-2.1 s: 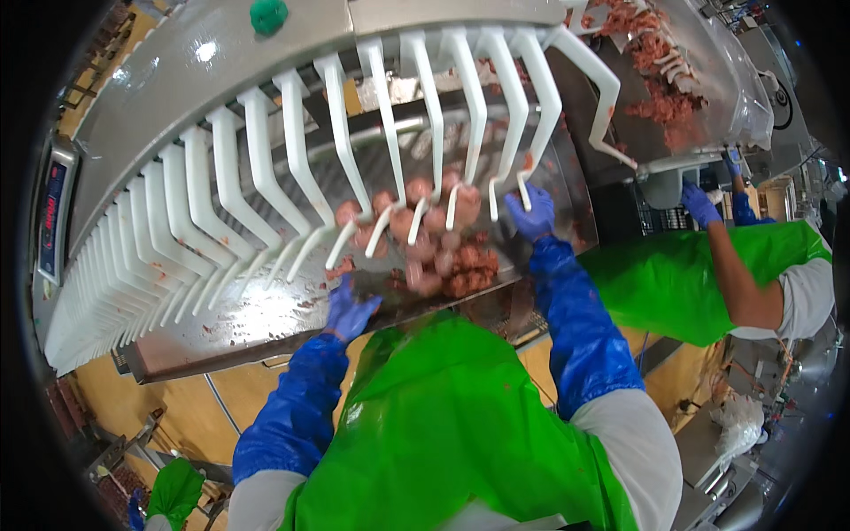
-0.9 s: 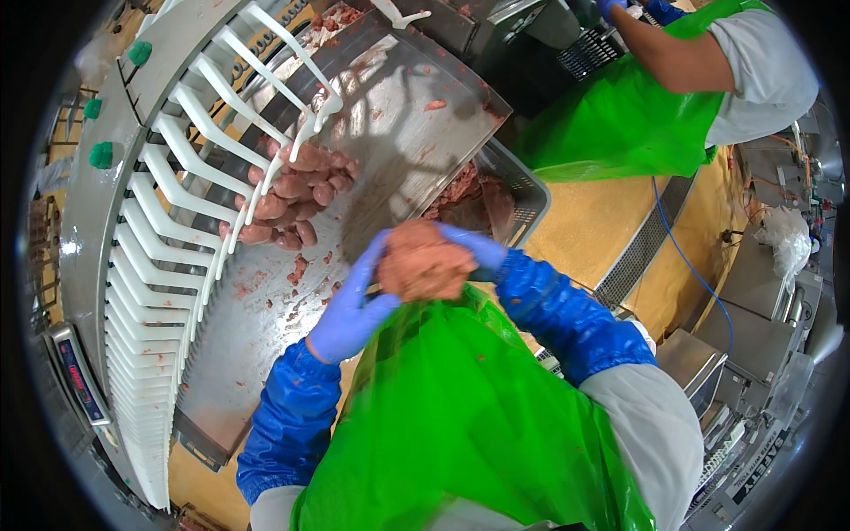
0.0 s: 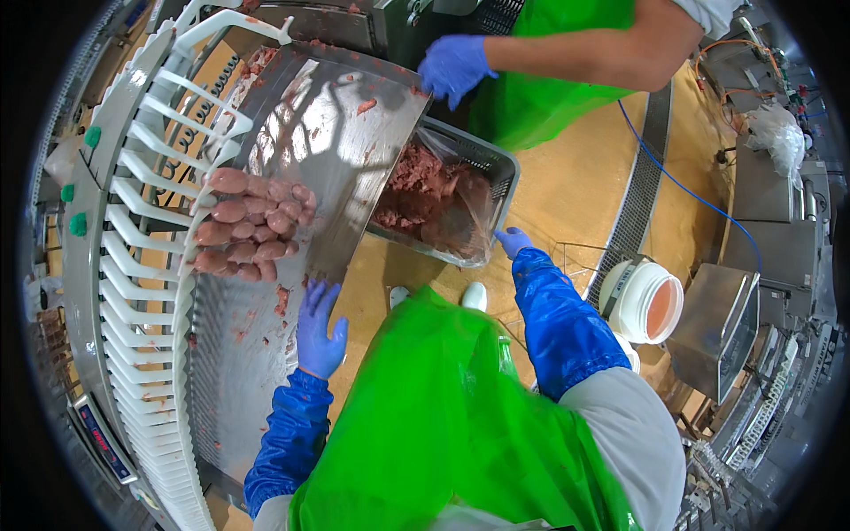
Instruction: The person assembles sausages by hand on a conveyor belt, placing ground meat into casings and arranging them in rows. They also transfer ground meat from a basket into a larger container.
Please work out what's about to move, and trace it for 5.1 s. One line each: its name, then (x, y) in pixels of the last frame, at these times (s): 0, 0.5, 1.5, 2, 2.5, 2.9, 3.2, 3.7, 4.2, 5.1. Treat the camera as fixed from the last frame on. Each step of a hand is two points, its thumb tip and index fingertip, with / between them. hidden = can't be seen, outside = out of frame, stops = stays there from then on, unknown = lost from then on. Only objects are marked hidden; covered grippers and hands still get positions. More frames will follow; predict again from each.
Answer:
clear plastic crate liner: (445, 199) (448, 207) (425, 225) (425, 233) (425, 253) (429, 254) (430, 249) (438, 261) (380, 206) (380, 206)
left hand: (342, 321)/(336, 289) (442, 292)/(441, 270) (449, 321)/(434, 313) (447, 302)/(444, 306) (456, 346)/(448, 343) (429, 334)/(423, 336) (427, 322)/(421, 324) (419, 347)/(413, 344) (432, 352)/(422, 327) (384, 321)/(378, 309)
right hand: (493, 232)/(503, 230) (473, 252)/(481, 251) (427, 262)/(426, 243) (479, 274)/(477, 273) (514, 293)/(512, 291) (465, 270)/(465, 266) (464, 227)/(461, 229) (511, 291)/(515, 287) (520, 293)/(524, 282) (504, 267)/(521, 249)

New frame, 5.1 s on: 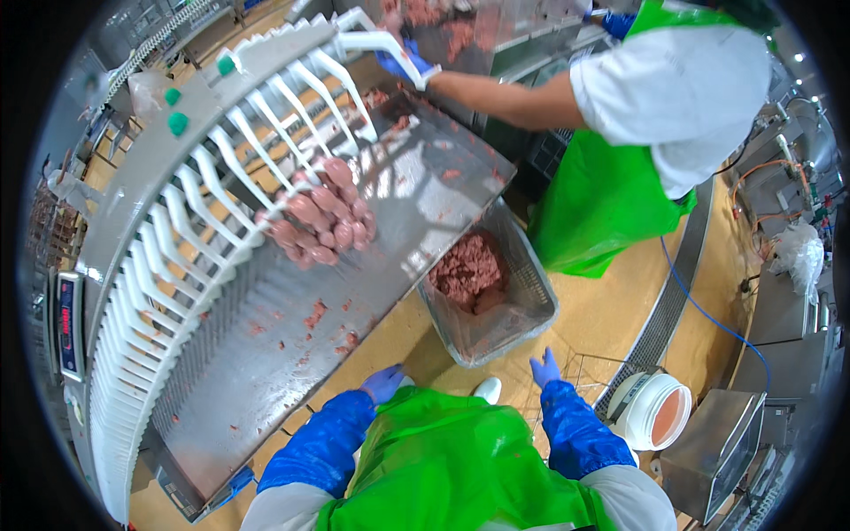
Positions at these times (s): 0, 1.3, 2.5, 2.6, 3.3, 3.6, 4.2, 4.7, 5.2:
long string of linked sausages: hidden (425, 147) (411, 202) (402, 190) (427, 154) (412, 148) (412, 134) (415, 133) (431, 155)
left hand: (403, 376)/(399, 365) (267, 414)/(266, 401) (430, 289)/(424, 276) (424, 268)/(418, 257) (485, 236)/(485, 217) (408, 196)/(416, 213) (417, 194)/(390, 197) (414, 214)/(400, 206) (378, 334)/(332, 319)
right hand: (529, 359)/(547, 348) (428, 216)/(429, 197) (525, 264)/(520, 256) (555, 269)/(549, 261) (501, 229)/(495, 218) (440, 158)/(435, 142) (427, 194)/(422, 209) (408, 192)/(401, 188) (461, 160)/(474, 155)

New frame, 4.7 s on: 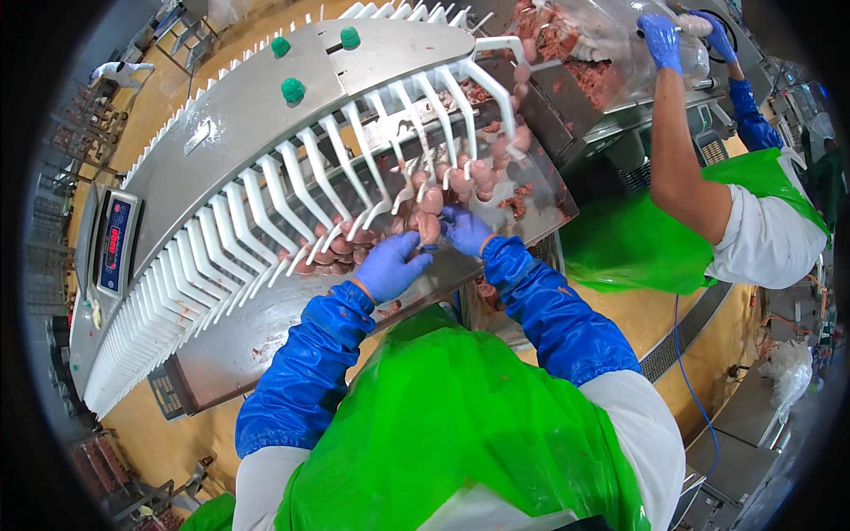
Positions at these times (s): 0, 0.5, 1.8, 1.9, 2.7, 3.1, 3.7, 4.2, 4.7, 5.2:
long string of linked sausages: (449, 192) (470, 186) (472, 179) (472, 179) (472, 179) (472, 179) (484, 175) (491, 168) (482, 175) (498, 162)
left hand: (427, 264)/(419, 246) (375, 326)/(340, 299) (375, 316)/(362, 293) (371, 317)/(360, 295) (298, 339)/(295, 325) (311, 329)/(303, 319) (312, 352)/(304, 346) (315, 358)/(312, 355) (321, 363)/(321, 364) (329, 375)/(333, 378)
right hand: (433, 225)/(430, 213) (503, 182)/(518, 180) (508, 243)/(511, 238) (498, 249)/(501, 244) (555, 248)/(554, 244) (597, 133)/(590, 126) (542, 44)/(541, 34) (542, 38)/(544, 37) (534, 56)/(532, 56) (556, 57)/(551, 56)

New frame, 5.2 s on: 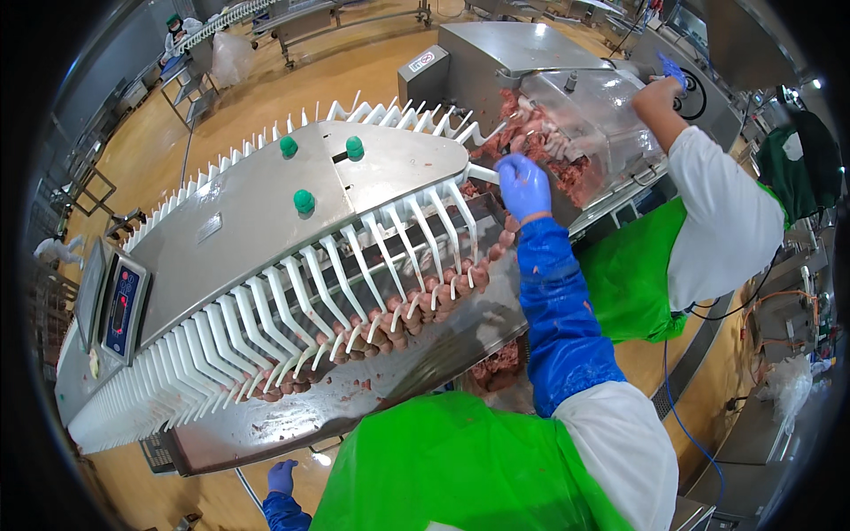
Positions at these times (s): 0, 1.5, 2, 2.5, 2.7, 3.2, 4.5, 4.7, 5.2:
long string of linked sausages: (425, 305) (440, 296) (442, 303) (431, 302) stops
left hand: (289, 461)/(293, 463) (301, 489)/(304, 481) (299, 488)/(307, 486) (317, 418)/(314, 412) (317, 407)/(313, 396) (409, 368)/(406, 361) (543, 482)/(544, 480) (538, 525)/(532, 527) (454, 471)/(447, 462)
right hand: (506, 166)/(503, 164) (535, 183)/(526, 182) (504, 263)/(504, 260) (429, 362)/(423, 347) (448, 343)/(449, 326) (536, 435)/(543, 424) (562, 509)/(558, 503) outside (557, 502)/(554, 501)

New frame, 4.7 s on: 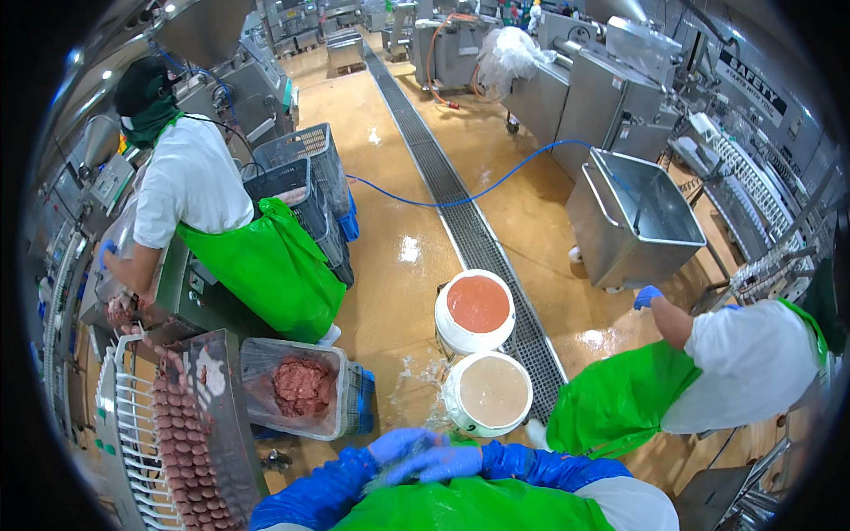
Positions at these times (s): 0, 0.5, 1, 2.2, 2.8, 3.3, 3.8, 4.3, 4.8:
long string of linked sausages: (183, 438) (183, 438) (183, 438) (183, 438) (202, 478) (191, 491) (211, 470) (201, 478) (213, 476)
left hand: (428, 445)/(442, 446) (361, 492)/(361, 493) (337, 437)/(356, 435) outside outside outside outside outside outside
right hand: (419, 478)/(398, 477) (490, 381)/(493, 383) (339, 466)/(332, 463) (244, 403)/(244, 397) (174, 366)/(169, 358) (151, 354)/(148, 336) (187, 349)/(189, 346) (157, 329)/(156, 321) (199, 355)/(196, 352)

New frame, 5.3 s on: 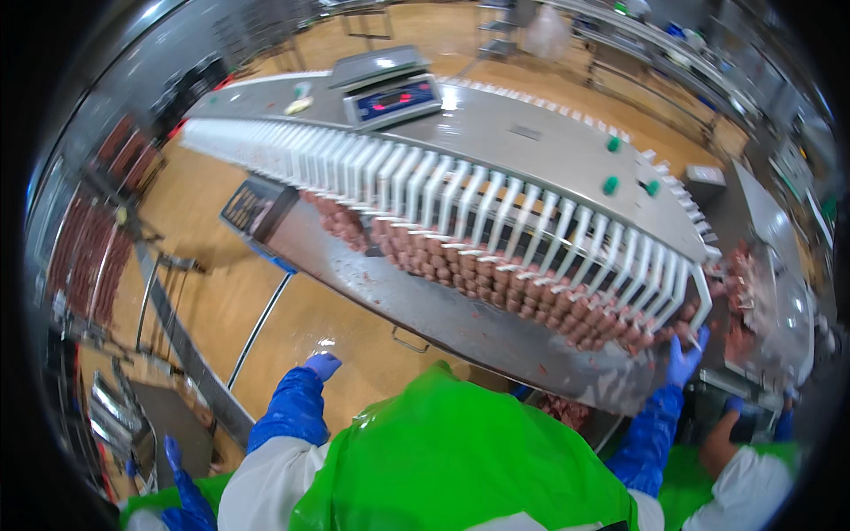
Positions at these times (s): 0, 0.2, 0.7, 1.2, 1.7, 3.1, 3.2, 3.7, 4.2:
long string of linked sausages: (511, 285) (514, 295) (541, 302) (536, 304) (529, 302) (492, 277) (487, 279) (535, 304) (522, 297)
left hand: (339, 363)/(335, 362) (336, 362)/(333, 362) (355, 353)/(354, 352) (341, 358)/(340, 359) (348, 349)/(348, 349) (359, 360)/(355, 359) (361, 364)/(357, 365) (341, 367)/(340, 369) (349, 344)/(348, 345)
right hand: (676, 336)/(699, 324) (662, 326)/(660, 329) (619, 353)/(629, 346) (659, 337)/(659, 335) (641, 355)/(666, 351) (665, 340)/(671, 333) (655, 349)/(657, 343) (672, 343)/(698, 342) (633, 353)/(627, 355)

